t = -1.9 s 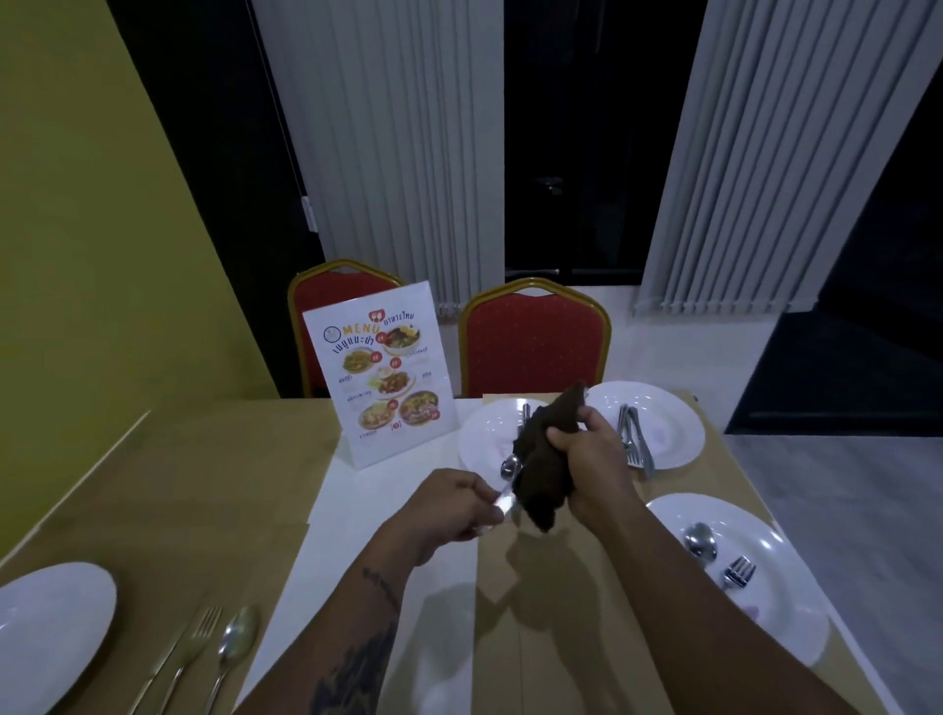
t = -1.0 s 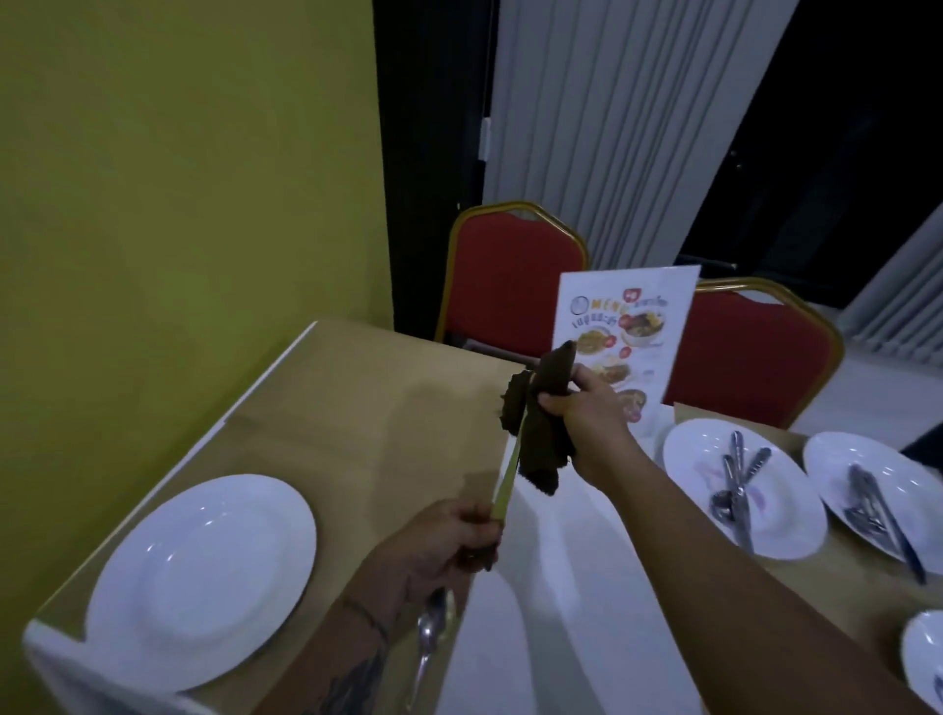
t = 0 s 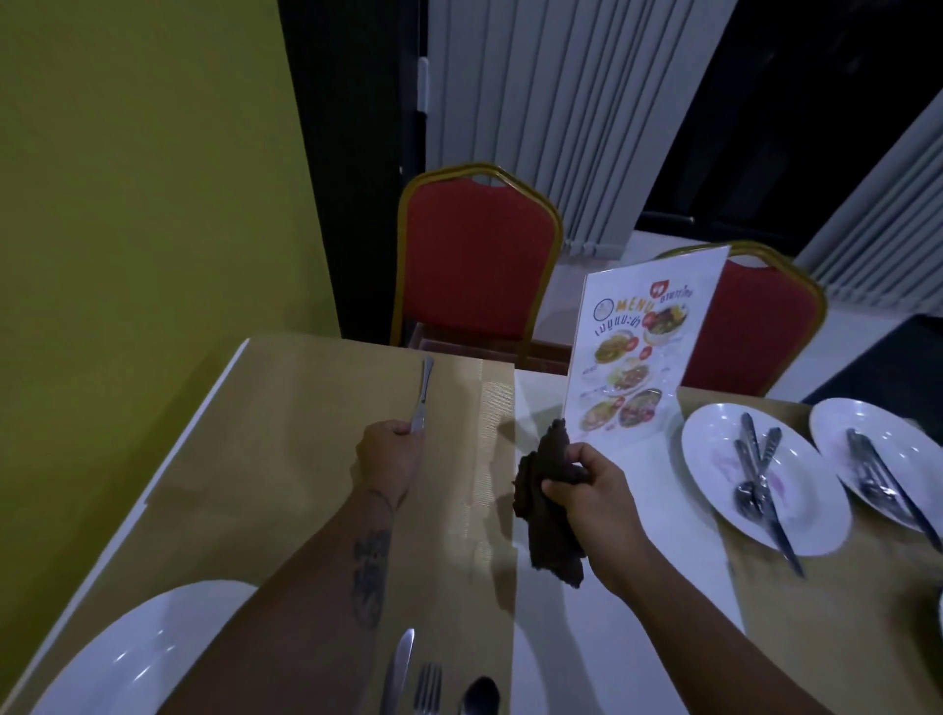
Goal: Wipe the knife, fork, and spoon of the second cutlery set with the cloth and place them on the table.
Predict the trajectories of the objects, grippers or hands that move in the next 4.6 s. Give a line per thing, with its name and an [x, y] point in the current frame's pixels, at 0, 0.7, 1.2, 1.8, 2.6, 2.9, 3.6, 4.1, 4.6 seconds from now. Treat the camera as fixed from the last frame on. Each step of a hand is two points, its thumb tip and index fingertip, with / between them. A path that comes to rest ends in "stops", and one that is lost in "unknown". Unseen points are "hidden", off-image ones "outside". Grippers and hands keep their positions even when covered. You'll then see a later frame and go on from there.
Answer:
dark brown cloth: [547, 506] [564, 528] [754, 580] outside outside outside [908, 665] [610, 664] [597, 552]
silver table knife: [421, 405] [442, 406] stops
silver fork: outside outside outside outside outside outside [881, 669] [548, 563] [496, 494]
left hand: [424, 433]/[424, 432] [435, 440]/[440, 450] [558, 491]/[572, 479] outside outside outside [860, 628]/[854, 626] [506, 541]/[524, 545] [441, 584]/[447, 563]
right hand: [550, 490]/[544, 472] [571, 525]/[562, 505] [763, 549]/[757, 534] outside outside outside [912, 639]/[911, 621] [617, 649]/[618, 641] [612, 524]/[610, 495]

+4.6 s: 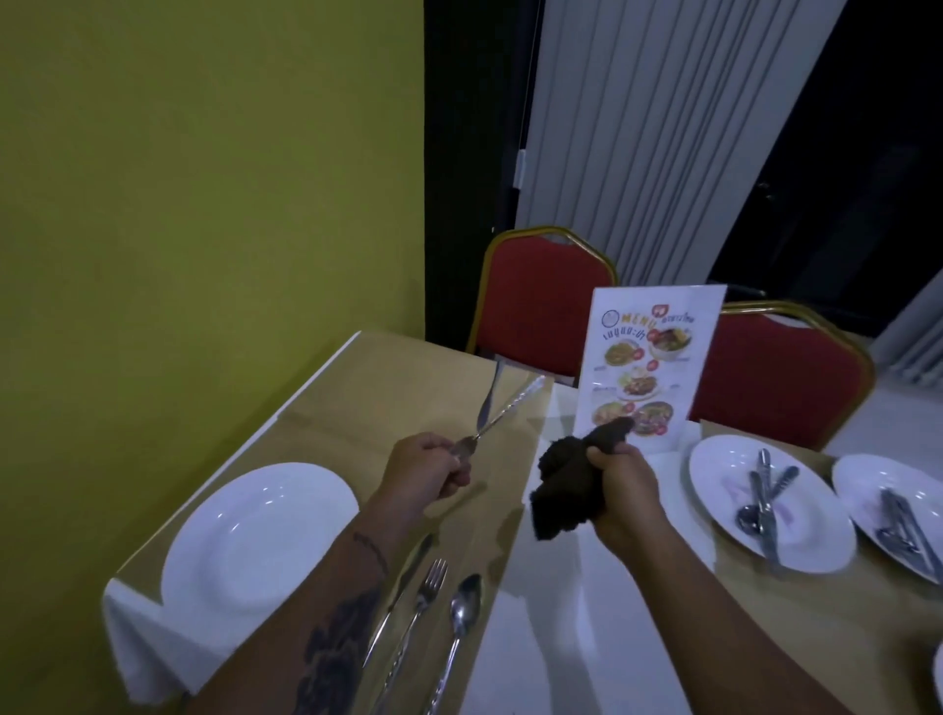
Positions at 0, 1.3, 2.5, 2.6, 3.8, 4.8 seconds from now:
dark brown cloth: [572, 479] [584, 464] [674, 538] [716, 566] outside [828, 591]
silver fork: [501, 414] [512, 389] [507, 397] stops
silver spoon: outside outside outside outside outside [789, 556]
left hand: [455, 469]/[461, 456] [515, 402]/[503, 417] [568, 481]/[578, 487] [613, 499]/[622, 499] outside [797, 636]/[805, 653]
right hand: [585, 458]/[589, 441] [589, 463]/[593, 447] [687, 512]/[682, 501] [725, 530]/[718, 524] outside [851, 574]/[838, 541]

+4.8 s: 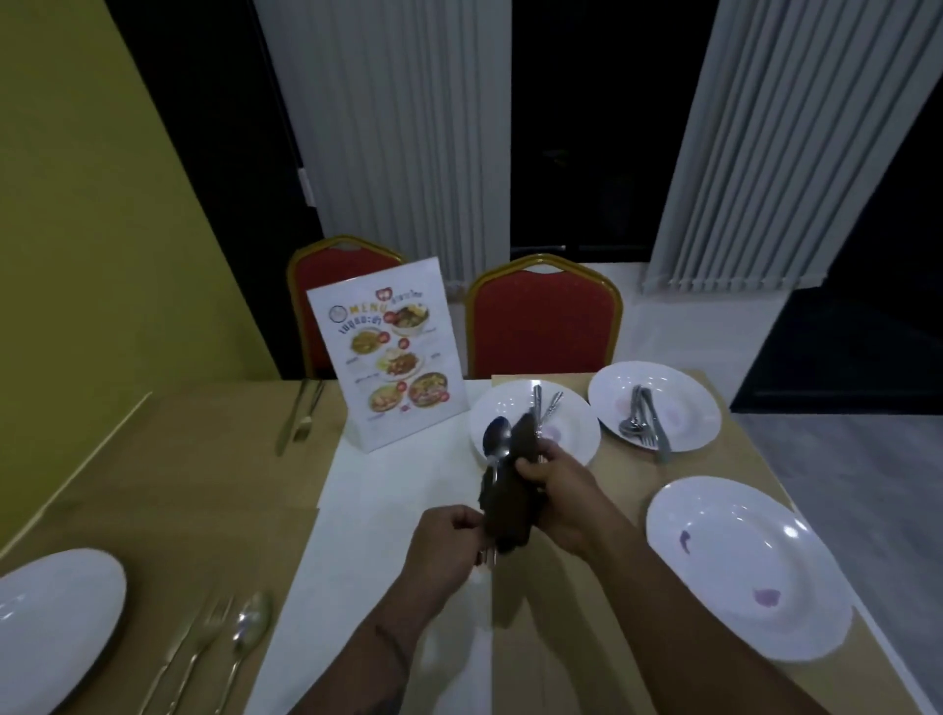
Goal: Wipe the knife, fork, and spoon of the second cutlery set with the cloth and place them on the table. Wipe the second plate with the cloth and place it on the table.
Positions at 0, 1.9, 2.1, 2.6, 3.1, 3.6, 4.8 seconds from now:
dark brown cloth: [510, 489] [323, 391] [345, 425] [374, 452] [480, 483] [769, 583] [431, 470]
silver spoon: [494, 472] [321, 413] stops
white plate: [747, 565] [747, 565] [747, 565] [747, 565] [747, 565] [710, 557] [482, 465]
left hand: [488, 536]/[492, 548] [309, 434]/[308, 436] [320, 426]/[327, 431] unknown
right hand: [520, 470]/[516, 446] [327, 386]/[321, 365] [348, 422]/[342, 403] [380, 450]/[373, 433] [490, 467]/[481, 452] [783, 563]/[760, 544] [420, 498]/[395, 449]

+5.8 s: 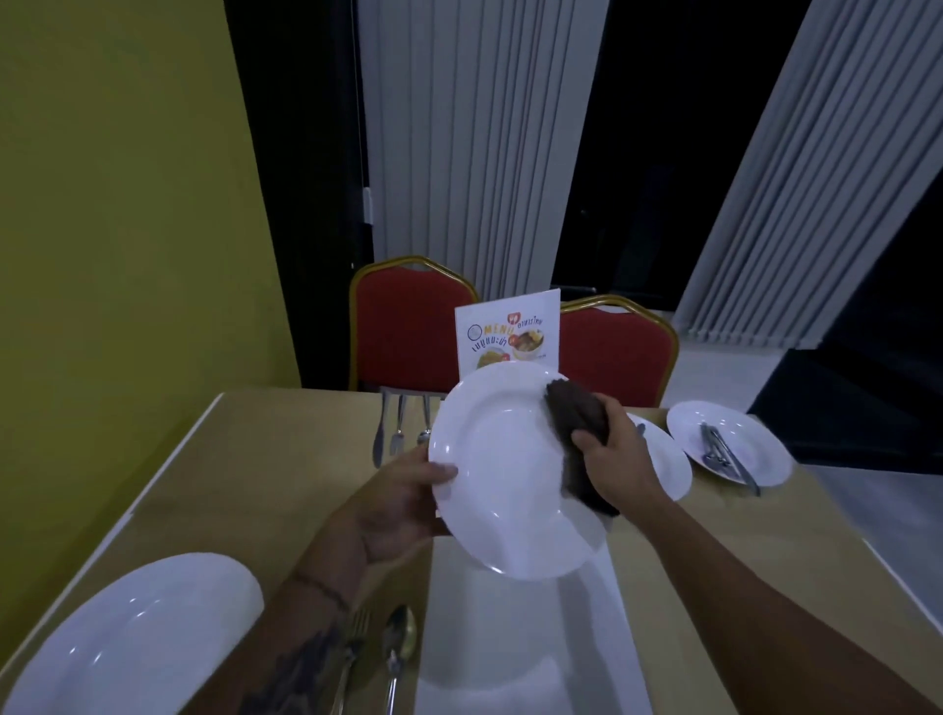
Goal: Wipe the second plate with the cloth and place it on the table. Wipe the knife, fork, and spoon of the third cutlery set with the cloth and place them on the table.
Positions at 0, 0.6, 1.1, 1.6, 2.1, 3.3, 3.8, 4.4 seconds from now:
dark brown cloth: [579, 435] [514, 431] [523, 359] [559, 409] [526, 359] [547, 524] [573, 514] [726, 533]
white plate: [516, 469] [548, 424] [534, 440] [469, 356] [510, 419] [292, 421] stops
left hand: [468, 479]/[480, 444] [501, 354]/[532, 363] [481, 362]/[517, 367] [414, 348]/[415, 327] [464, 379]/[486, 400] [290, 437]/[282, 440] [316, 456]/[326, 455] [642, 500]/[641, 508]
right hand: [577, 436]/[583, 399] [519, 462]/[520, 398] [523, 379]/[544, 319] [542, 389]/[533, 387] [506, 379]/[546, 324] [546, 509]/[533, 465] [582, 507]/[564, 494] [747, 539]/[727, 502]

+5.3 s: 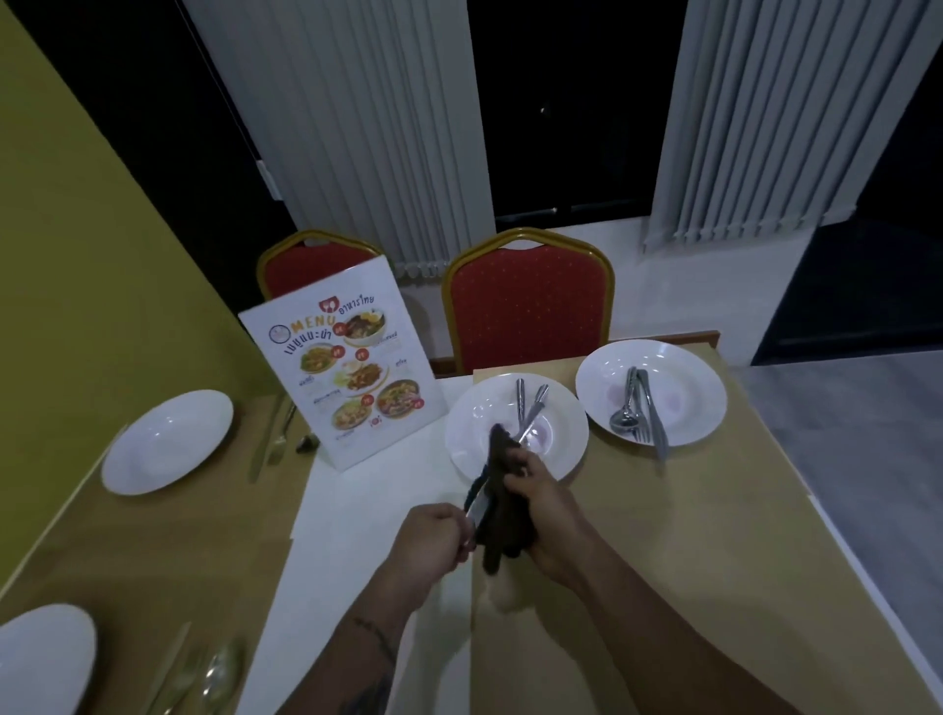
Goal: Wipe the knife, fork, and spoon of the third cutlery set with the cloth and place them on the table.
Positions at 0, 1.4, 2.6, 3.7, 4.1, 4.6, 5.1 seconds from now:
dark brown cloth: [502, 501] [398, 588] [484, 516] [678, 590] [672, 607] [661, 614] [600, 608]
silver table knife: [477, 486] [367, 459] [486, 569] [569, 651] [564, 661] [570, 679] [578, 681]
left hand: [463, 537]/[476, 538] [278, 430]/[282, 425] [420, 641]/[426, 616] outside outside/[571, 699] outside/[572, 690] [517, 564]/[511, 538]
right hand: [503, 481]/[494, 454] [425, 573]/[393, 558] [500, 509]/[481, 484] [693, 573]/[669, 542] [684, 590]/[659, 560] [666, 590]/[640, 569] [575, 570]/[590, 550]

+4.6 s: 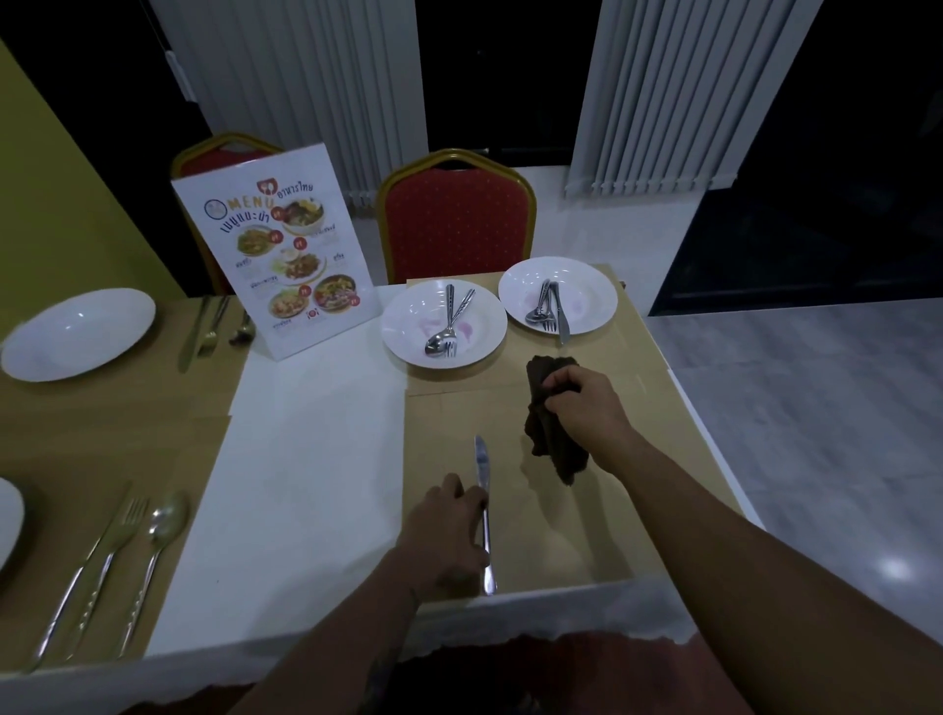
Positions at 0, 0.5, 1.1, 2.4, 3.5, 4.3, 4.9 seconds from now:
dark brown cloth: [553, 419] [509, 420] [504, 393] [562, 329] [435, 444] [541, 503] [492, 425]
silver fork: [451, 321] [451, 321] [449, 321] [485, 374] [404, 363] [448, 512] [445, 516]
left hand: [493, 553]/[486, 499] [445, 409]/[440, 394] [442, 307]/[447, 303] [476, 400]/[476, 396] [415, 345]/[415, 357] [456, 475]/[446, 480] [419, 392]/[418, 398]
right hand: [558, 404]/[540, 388] [491, 394]/[504, 382] [504, 372]/[501, 362] [574, 317]/[587, 297] [437, 426]/[426, 412] [542, 478]/[526, 472] [485, 388]/[493, 387]

